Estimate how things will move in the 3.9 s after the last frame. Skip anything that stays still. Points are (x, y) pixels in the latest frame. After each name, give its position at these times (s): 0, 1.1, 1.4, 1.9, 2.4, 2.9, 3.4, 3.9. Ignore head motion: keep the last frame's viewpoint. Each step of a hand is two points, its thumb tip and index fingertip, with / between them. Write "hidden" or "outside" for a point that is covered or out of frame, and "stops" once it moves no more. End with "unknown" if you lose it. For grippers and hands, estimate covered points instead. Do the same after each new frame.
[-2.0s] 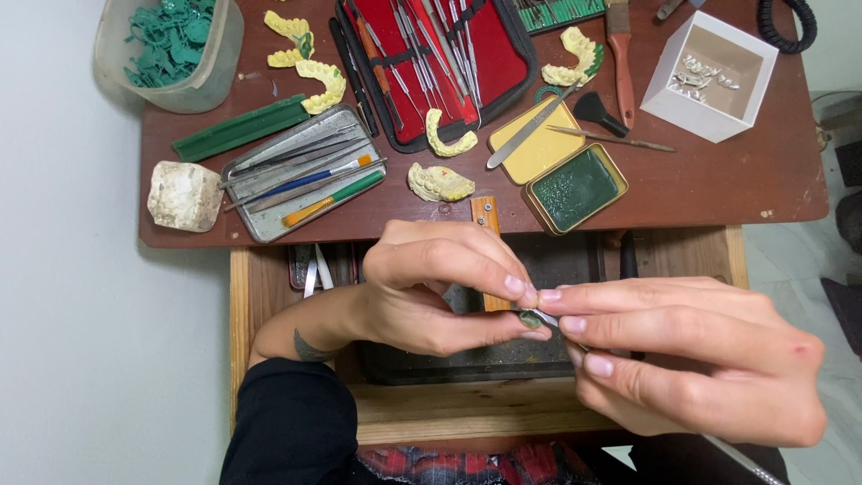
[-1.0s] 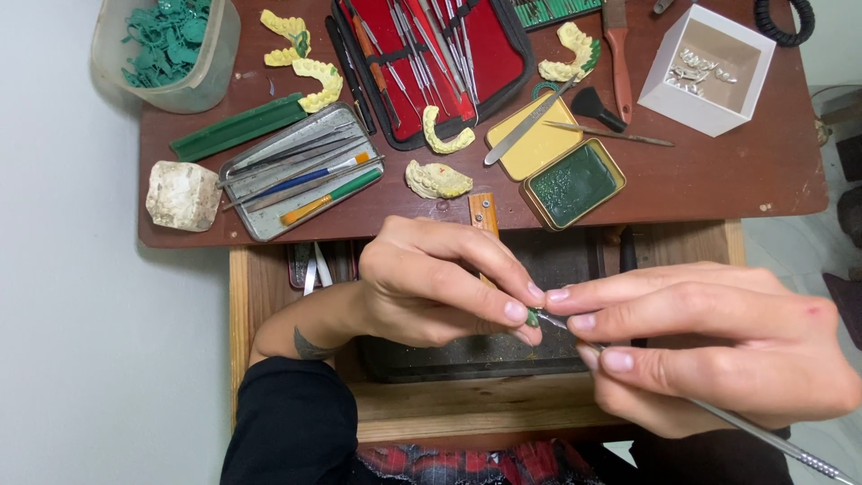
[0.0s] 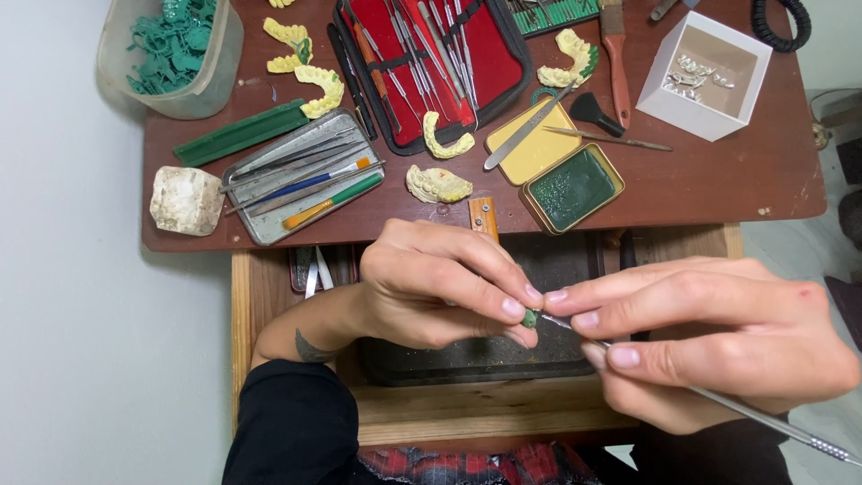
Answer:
metal carving tool: (700, 391) (702, 400) (706, 392) (714, 393) (714, 382) (677, 414) (682, 416) (686, 417)
left hand: (531, 345)/(520, 313) (532, 339)/(524, 306) (531, 342)/(524, 304) (530, 335)/(528, 305) (526, 337)/(518, 305) (516, 332)/(502, 300) (518, 338)/(507, 308) (520, 341)/(506, 309)
right hand: (586, 349)/(603, 360) (575, 357)/(603, 362) (582, 351)/(613, 358) (566, 338)/(600, 348) (579, 341)/(616, 348) (566, 369)/(588, 361) (566, 368)/(590, 368) (567, 376)/(592, 369)

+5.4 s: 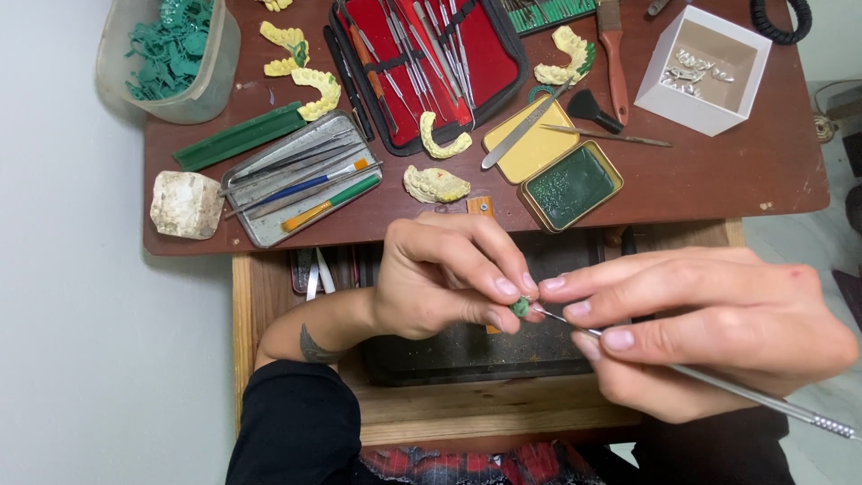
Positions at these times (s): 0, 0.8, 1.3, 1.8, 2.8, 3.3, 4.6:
metal carving tool: (703, 377) (705, 380) (696, 389) (696, 384) (698, 371) (697, 368) (686, 405)
left hand: (511, 335)/(511, 298) (522, 324)/(518, 292) (514, 329)/(509, 302) (509, 303)/(511, 297) (512, 316)/(512, 304) (510, 319)/(508, 303) (513, 328)/(511, 298)
right hand: (570, 341)/(606, 343) (558, 333)/(596, 337) (546, 334)/(584, 343) (548, 331)/(586, 339) (543, 324)/(586, 334) (544, 323)/(586, 330) (549, 372)/(573, 358)

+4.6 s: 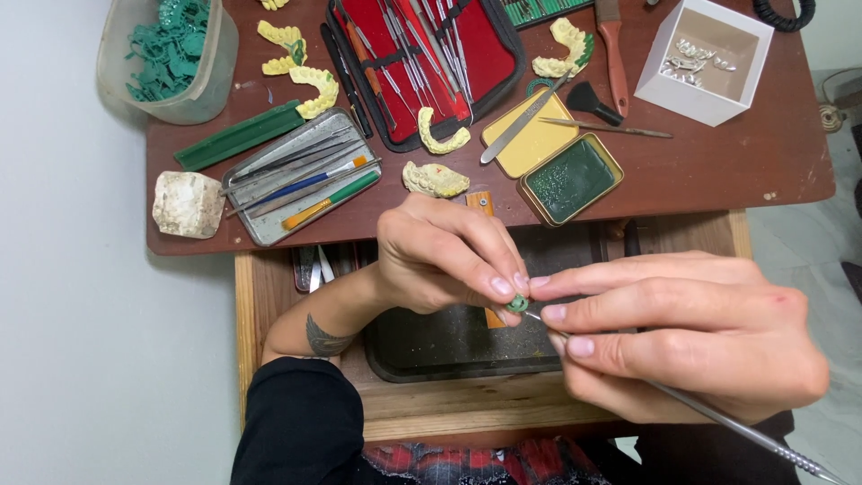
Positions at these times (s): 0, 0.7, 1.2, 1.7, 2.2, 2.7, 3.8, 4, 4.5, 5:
small green wax piece: (517, 304) (523, 300) (519, 299) (519, 300) (527, 297) (520, 292) stops
metal carving tool: (681, 396) (686, 398) (689, 400) (694, 388) (691, 397) (691, 388) (700, 386) (694, 394) (688, 393) (684, 397)
left hand: (509, 322)/(506, 291) (510, 310)/(512, 289) (516, 318)/(509, 285) (514, 320)/(511, 286) (520, 319)/(515, 287) (515, 314)/(509, 281) (522, 302)/(518, 279) (520, 301)/(516, 278) stops
right hand: (544, 365)/(568, 350) (539, 347)/(564, 340) (552, 347)/(584, 347) (555, 335)/(590, 343) (552, 351)/(576, 346) (556, 342)/(591, 343) (548, 337)/(581, 330) (548, 336)/(575, 332) (540, 338)/(571, 334) (541, 330)/(571, 335)

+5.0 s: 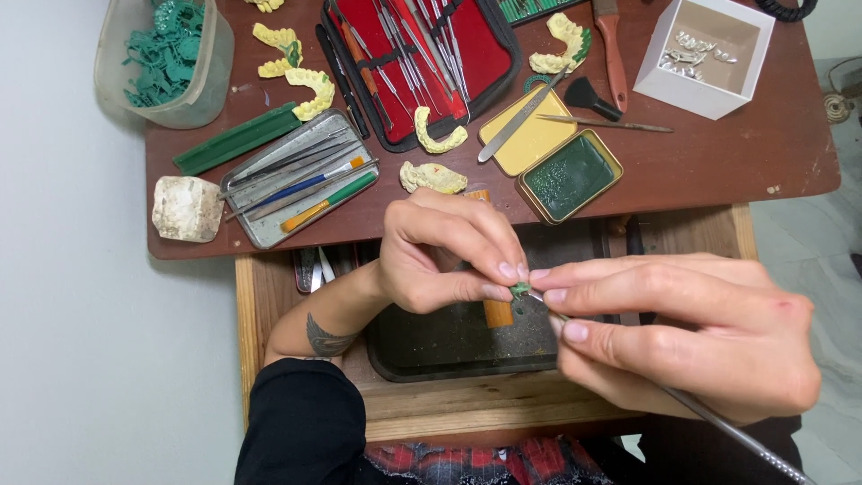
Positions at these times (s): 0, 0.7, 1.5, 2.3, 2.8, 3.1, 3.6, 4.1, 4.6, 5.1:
small green wax piece: (520, 290) (519, 289) (519, 288) (507, 283) (508, 293) (507, 298) (508, 305) stops
metal carving tool: (680, 397) (682, 406) (681, 391) (683, 381) (680, 363) (683, 367) (683, 379) (686, 380) (684, 374) (680, 386)
left hand: (511, 304)/(511, 278) (509, 301)/(508, 279) (510, 292)/(506, 277) (515, 306)/(491, 285) (510, 317)/(491, 297) (516, 323)/(487, 295) (518, 329)/(492, 300) (516, 332)/(495, 305) (519, 328)/(495, 303) (515, 330)/(490, 301)
right hand: (536, 331)/(567, 335) (550, 338)/(573, 347) (537, 334)/(575, 332) (537, 329)/(567, 327) (545, 346)/(574, 339) (555, 354)/(574, 342) (547, 363)/(568, 352) (549, 367)/(576, 352) (549, 348)/(579, 338) (554, 367)/(572, 348)

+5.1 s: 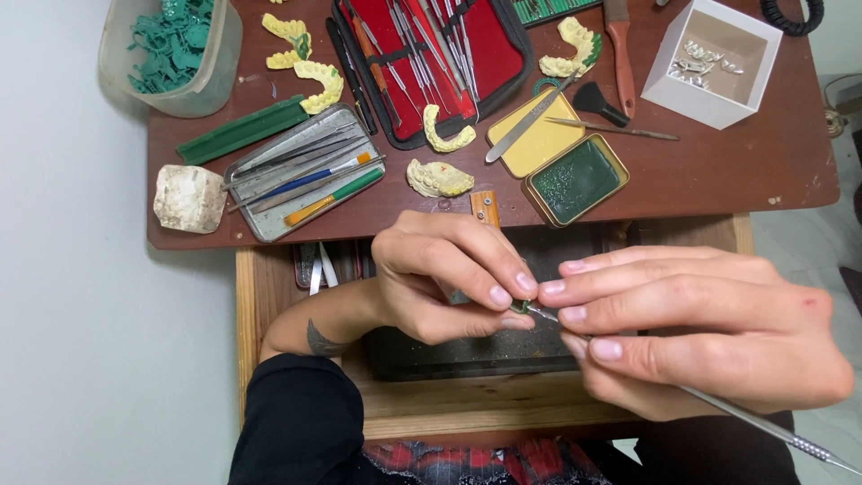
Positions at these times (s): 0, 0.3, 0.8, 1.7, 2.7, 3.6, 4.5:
left hand: (527, 331)/(504, 301) (529, 332)/(507, 306) (533, 334)/(510, 310) (541, 331)/(514, 314) (544, 326)/(520, 309) (535, 328)/(512, 307) (534, 329)/(514, 306)
right hand: (566, 369)/(587, 351) (566, 367)/(588, 350) (565, 351)/(592, 355) (555, 337)/(597, 347) (558, 340)/(596, 345) (567, 342)/(597, 354) (561, 335)/(595, 348)

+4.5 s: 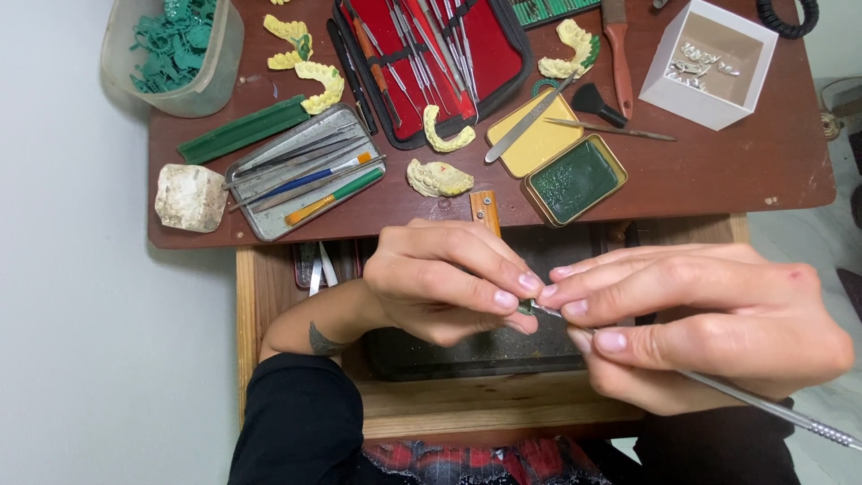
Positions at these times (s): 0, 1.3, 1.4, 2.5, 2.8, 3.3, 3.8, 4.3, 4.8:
right hand: (562, 331)/(595, 343) (555, 345)/(587, 345) (554, 353)/(588, 355) (556, 349)/(589, 357) (557, 349)/(586, 350) (564, 328)/(595, 341) (564, 332)/(595, 343) (555, 343)/(593, 345) (551, 335)/(588, 346)

